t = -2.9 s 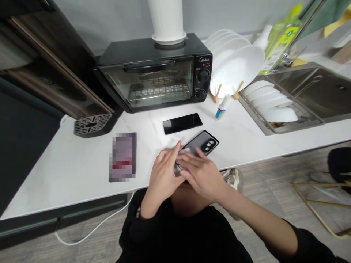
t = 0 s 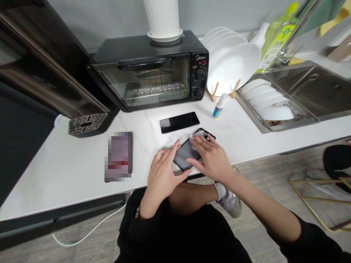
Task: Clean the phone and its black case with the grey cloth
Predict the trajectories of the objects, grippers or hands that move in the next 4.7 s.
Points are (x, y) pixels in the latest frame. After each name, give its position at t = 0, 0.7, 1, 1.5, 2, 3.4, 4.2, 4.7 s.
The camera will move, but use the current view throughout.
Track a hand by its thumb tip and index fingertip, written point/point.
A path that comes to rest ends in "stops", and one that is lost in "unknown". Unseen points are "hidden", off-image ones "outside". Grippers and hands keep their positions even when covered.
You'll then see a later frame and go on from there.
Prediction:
grey cloth: (196, 137) (189, 151) (181, 159) (203, 136) (180, 154) (197, 136) (201, 145) (183, 154)
right hand: (186, 163)/(189, 144) (187, 172)/(184, 154) (185, 178)/(181, 158) (191, 157)/(192, 141) (181, 172)/(179, 153) (187, 152)/(187, 143) (198, 161)/(194, 151) (184, 176)/(183, 153)

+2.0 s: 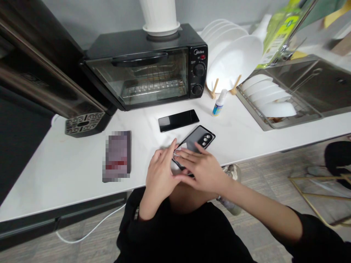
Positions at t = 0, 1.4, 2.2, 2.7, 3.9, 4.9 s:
grey cloth: (179, 153) (196, 135) (200, 144) (183, 153) (182, 158) (198, 132)
right hand: (180, 171)/(178, 152) (186, 151)/(186, 142) (198, 160)/(193, 150) (184, 176)/(182, 152) (190, 183)/(183, 158) (188, 158)/(191, 141)

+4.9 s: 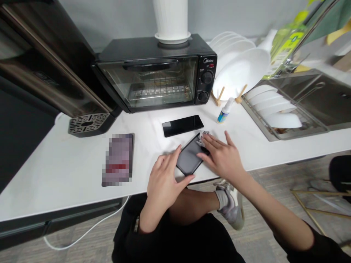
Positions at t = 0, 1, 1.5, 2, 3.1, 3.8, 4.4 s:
black phone case: (195, 154) (196, 154) (196, 154) (197, 158) (212, 156) (211, 157) (210, 161)
grey cloth: (203, 139) (192, 158) (184, 166) (204, 147) (206, 154) (195, 166) (193, 176)
left hand: (190, 175)/(181, 147) (190, 176)/(181, 147) (191, 177)/(181, 148) (191, 178)/(182, 148) (198, 177)/(200, 147) (195, 181)/(192, 147) (192, 178)/(188, 145)
right hand: (192, 166)/(195, 148) (189, 182)/(188, 161) (186, 200)/(186, 164) (191, 174)/(194, 153) (197, 179)/(202, 156) (196, 192)/(190, 175) (191, 208)/(191, 179)

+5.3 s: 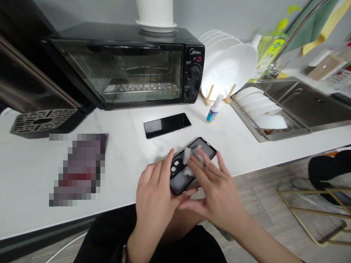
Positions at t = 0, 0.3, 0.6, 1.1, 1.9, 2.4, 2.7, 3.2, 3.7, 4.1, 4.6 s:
grey cloth: (192, 159) (184, 165) (191, 155) (199, 146) (179, 160) (200, 143) (191, 151) (179, 169) (186, 157) (181, 169) (181, 164)
left hand: (193, 182)/(172, 151) (191, 181)/(171, 151) (185, 185)/(173, 152) (186, 184)/(170, 149) (182, 185)/(169, 149) (186, 184)/(170, 149) stops
right hand: (179, 201)/(187, 164) (179, 194)/(184, 163) (186, 180)/(192, 150) (188, 176)/(196, 149) (172, 194)/(175, 153) (199, 168)/(202, 148) (187, 186)/(190, 150) (178, 217)/(182, 163) (182, 190)/(189, 148) (173, 231)/(173, 172) (181, 200)/(178, 166)

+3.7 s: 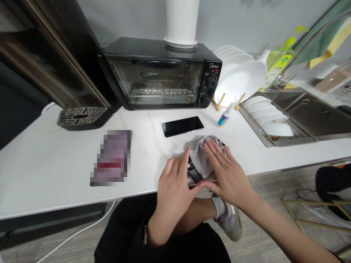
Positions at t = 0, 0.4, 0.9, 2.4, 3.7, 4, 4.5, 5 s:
grey cloth: (201, 154) (197, 164) (197, 160) (202, 164) (209, 150) (216, 151) (198, 173) (203, 168)
left hand: (203, 179)/(190, 148) (199, 177)/(190, 148) (201, 178)/(188, 147) (199, 177)/(189, 147) (200, 179)/(189, 148) (203, 180)/(191, 149) (198, 180)/(190, 148) (194, 180)/(189, 147)
right hand: (198, 182)/(204, 147) (193, 213)/(190, 166) (198, 190)/(194, 162) (209, 188)/(204, 160) (205, 180)/(202, 156) (210, 179)/(209, 154) (197, 197)/(193, 167) (211, 181)/(203, 176)

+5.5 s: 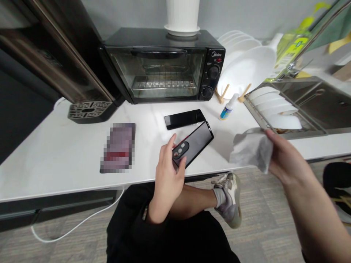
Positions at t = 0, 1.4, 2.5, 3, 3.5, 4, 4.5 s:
black phone case: (192, 145) (199, 147) (200, 149) (203, 148) stops
grey cloth: (252, 150) hidden (214, 140) (205, 149) (190, 160) (183, 162) (184, 160)
left hand: (182, 157)/(175, 136) (188, 159)/(188, 151) (187, 160)/(189, 155) (185, 161)/(188, 157) (185, 163)/(187, 162) (186, 163)/(188, 167) (187, 163)/(188, 162)

